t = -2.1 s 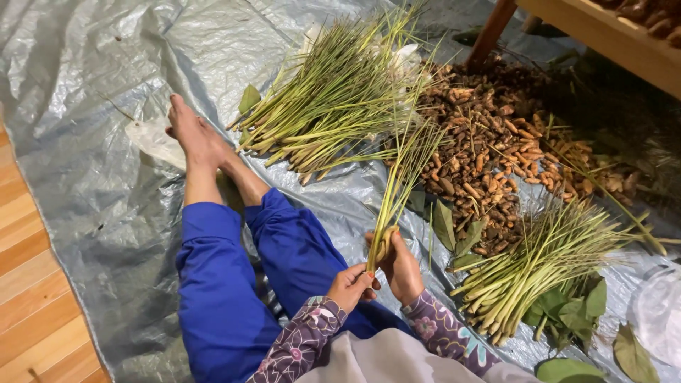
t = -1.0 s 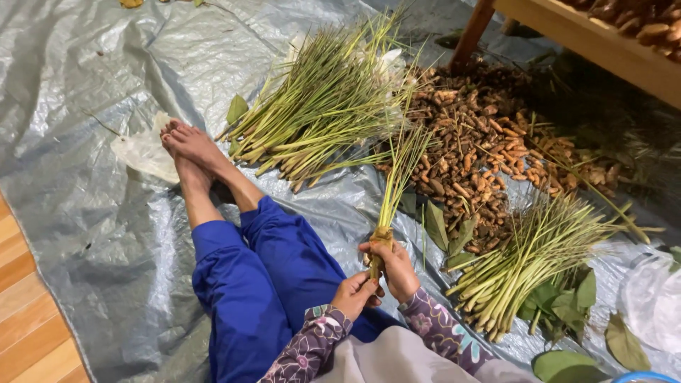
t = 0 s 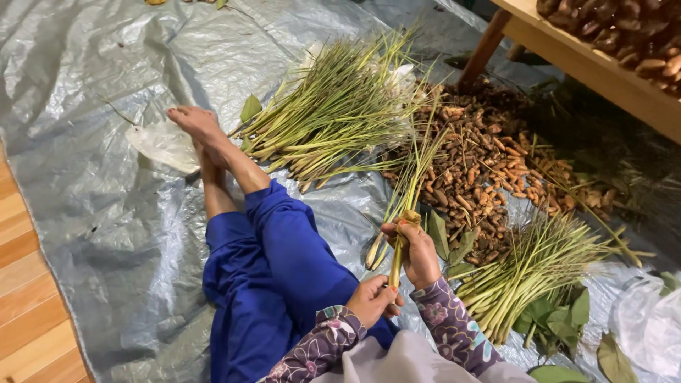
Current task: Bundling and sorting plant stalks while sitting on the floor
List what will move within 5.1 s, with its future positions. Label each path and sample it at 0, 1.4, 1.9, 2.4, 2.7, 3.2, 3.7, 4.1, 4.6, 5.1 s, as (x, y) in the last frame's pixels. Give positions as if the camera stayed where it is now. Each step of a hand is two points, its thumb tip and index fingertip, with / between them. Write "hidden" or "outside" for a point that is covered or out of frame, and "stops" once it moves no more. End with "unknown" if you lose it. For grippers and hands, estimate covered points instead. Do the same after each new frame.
yellow-brown wiping rag: (405, 223) (392, 229) (404, 202) (394, 243) (388, 242) (397, 219) (408, 203) (393, 214) (405, 202) (387, 240)
thick lemongrass stalk: (409, 204) (400, 205) (404, 199) (398, 199) (399, 201) (402, 199) (409, 196) (396, 208) (402, 207) (381, 205)
left hand: (396, 287)/(398, 291) (384, 268)/(387, 275) (382, 271)/(387, 279) (379, 266)/(388, 259) (379, 265)/(386, 259) (382, 271)/(385, 279) (386, 278)/(391, 280) (385, 277)/(390, 271) (385, 281)/(390, 277) (377, 266)/(378, 251)
right hand: (402, 225)/(394, 222) (386, 233)/(380, 229) (410, 200)/(396, 199) (407, 236)/(374, 240) (383, 243)/(366, 246) (392, 221)/(384, 220) (405, 203)/(397, 203) (389, 216)/(382, 216) (406, 201)/(394, 201) (395, 235)/(374, 236)

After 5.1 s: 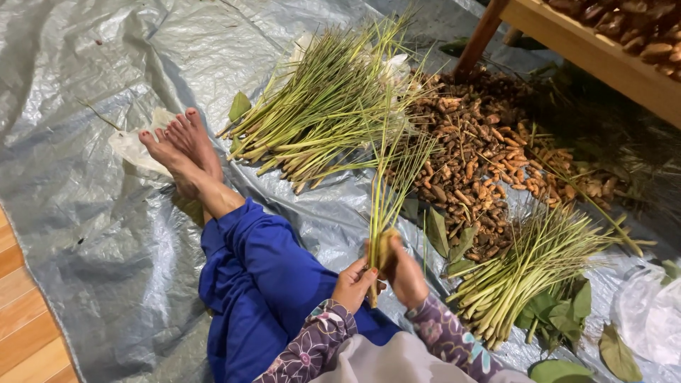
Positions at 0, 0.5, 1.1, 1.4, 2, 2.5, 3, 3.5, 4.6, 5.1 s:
yellow-brown wiping rag: (385, 245) (387, 233) (402, 203) (412, 195) (399, 221) (377, 241) (398, 213) (415, 194) (395, 223) (411, 202)
thick lemongrass stalk: (378, 207) (394, 207) (399, 207) (402, 209) (368, 204) (385, 205) (400, 203) (406, 205) (402, 205) (408, 207)
left hand: (376, 270)/(376, 253) (381, 277)/(388, 268) (384, 282)/(389, 279) (375, 276)/(375, 258) (361, 262)/(373, 266) (368, 266)/(375, 277) (376, 278)/(380, 287) (376, 276)/(382, 284) (378, 276)/(376, 289) (377, 283)/(379, 293)
right hand: (393, 239)/(372, 240) (385, 232)/(375, 234) (401, 202)/(389, 205) (407, 193)/(400, 193) (417, 213)/(401, 208) (369, 246)/(366, 239) (394, 216)/(387, 213) (420, 193)/(407, 191) (397, 225)/(384, 224) (411, 200)/(395, 203)

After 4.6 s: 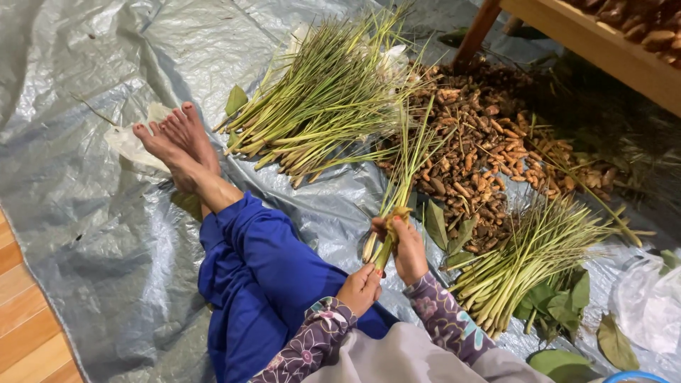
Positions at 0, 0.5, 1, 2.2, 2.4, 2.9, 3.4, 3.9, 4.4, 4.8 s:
yellow-brown wiping rag: (396, 217) (411, 196) (407, 196) (419, 211) (416, 212) (405, 212) (407, 209) (427, 192) (426, 179) (440, 164)
thick lemongrass stalk: (402, 199) (408, 201) (406, 202) (415, 202) (410, 197) (408, 197) (410, 193) (416, 196) stops
right hand: (398, 219)/(385, 218) (412, 194)/(395, 198) (405, 189)/(396, 192) (413, 200)/(403, 197) (420, 195)/(398, 196) (408, 207)/(393, 207) (409, 209)/(399, 206) (428, 186)/(423, 180) (428, 173)/(424, 172) (442, 159)/(439, 157)

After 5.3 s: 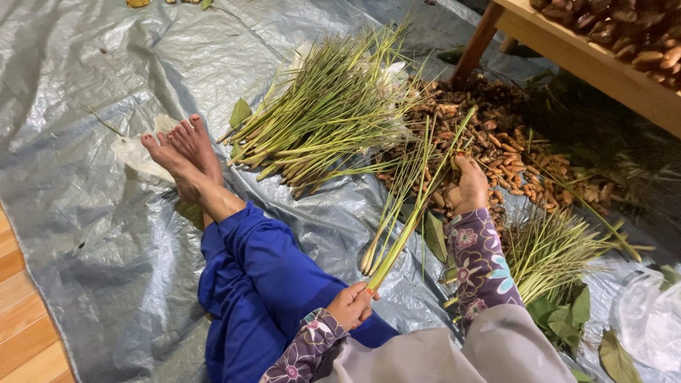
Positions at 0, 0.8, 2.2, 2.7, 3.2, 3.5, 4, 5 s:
yellow-brown wiping rag: (456, 163) (509, 143) (394, 231) (417, 209) (434, 187) (441, 175) (466, 159) (487, 147)
thick lemongrass stalk: (421, 202) (417, 209) (402, 215) (412, 212) (414, 207) (410, 209) (411, 210) (405, 206)
left hand: (371, 288)/(376, 300) (370, 288)/(377, 296) (370, 289)/(369, 274) (370, 291)/(371, 280) (368, 292)/(369, 281) (366, 289)/(366, 281) stops
right hand: (459, 157)/(456, 157) (515, 142)/(519, 134) (398, 229)/(396, 226) (419, 207)/(416, 207) (436, 189)/(433, 187) (446, 176)/(443, 175) (468, 159)/(465, 161) (488, 148)/(489, 151)

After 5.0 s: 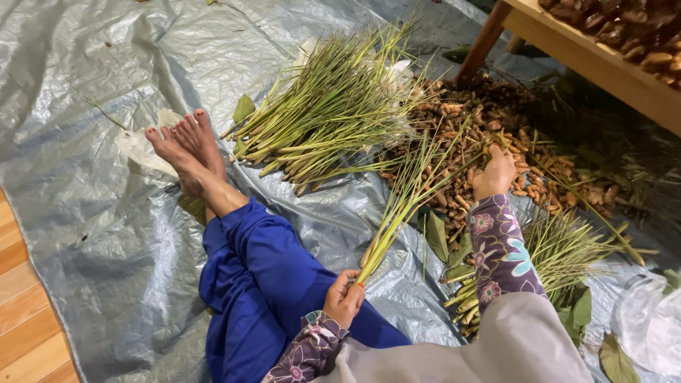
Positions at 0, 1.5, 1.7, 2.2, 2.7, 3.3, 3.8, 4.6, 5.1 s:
yellow-brown wiping rag: (493, 146) (385, 249) (393, 240) (413, 215) (405, 215) (402, 219) (458, 271) (459, 277) (461, 282)
left hand: (361, 284)/(364, 278) (371, 275)/(377, 261) (372, 278)/(379, 264) (374, 282)/(379, 275) (367, 283)/(373, 273) stops
right hand: (493, 147)/(494, 150) (387, 249)/(381, 244) (395, 239)/(390, 232) (411, 213)/(408, 212) (400, 217)/(400, 214) (400, 223)/(405, 215) (459, 269)/(460, 268) (499, 308)/(510, 322) (453, 271)/(455, 274)

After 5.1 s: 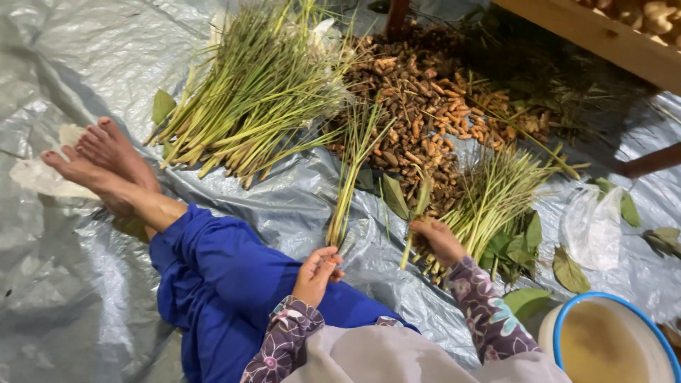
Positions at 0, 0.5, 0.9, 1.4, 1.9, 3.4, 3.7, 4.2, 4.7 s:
yellow-brown wiping rag: (419, 234) (356, 227) (352, 240) (337, 240) (339, 225) (341, 217) (336, 214) (335, 208) (338, 214)
thin lemongrass stalk: (419, 207) (348, 195) (342, 189) (344, 190) (346, 188) (345, 187) (340, 186) (340, 183) (333, 183)
left hand: (332, 262)/(333, 250) (345, 265)/(347, 260) (341, 256)/(341, 251) (338, 258)/(342, 252) (339, 259)/(340, 254) (339, 265)/(342, 266) (340, 258)/(345, 266) (331, 256)/(337, 257) (332, 252)/(333, 251)
right hand: (410, 226)/(413, 228) (342, 218)/(346, 223) (362, 222)/(341, 227) (329, 248)/(327, 243) (332, 229)/(332, 227) (333, 217)/(332, 217) (329, 215)/(327, 217) (326, 208)/(325, 211) (350, 202)/(331, 203)

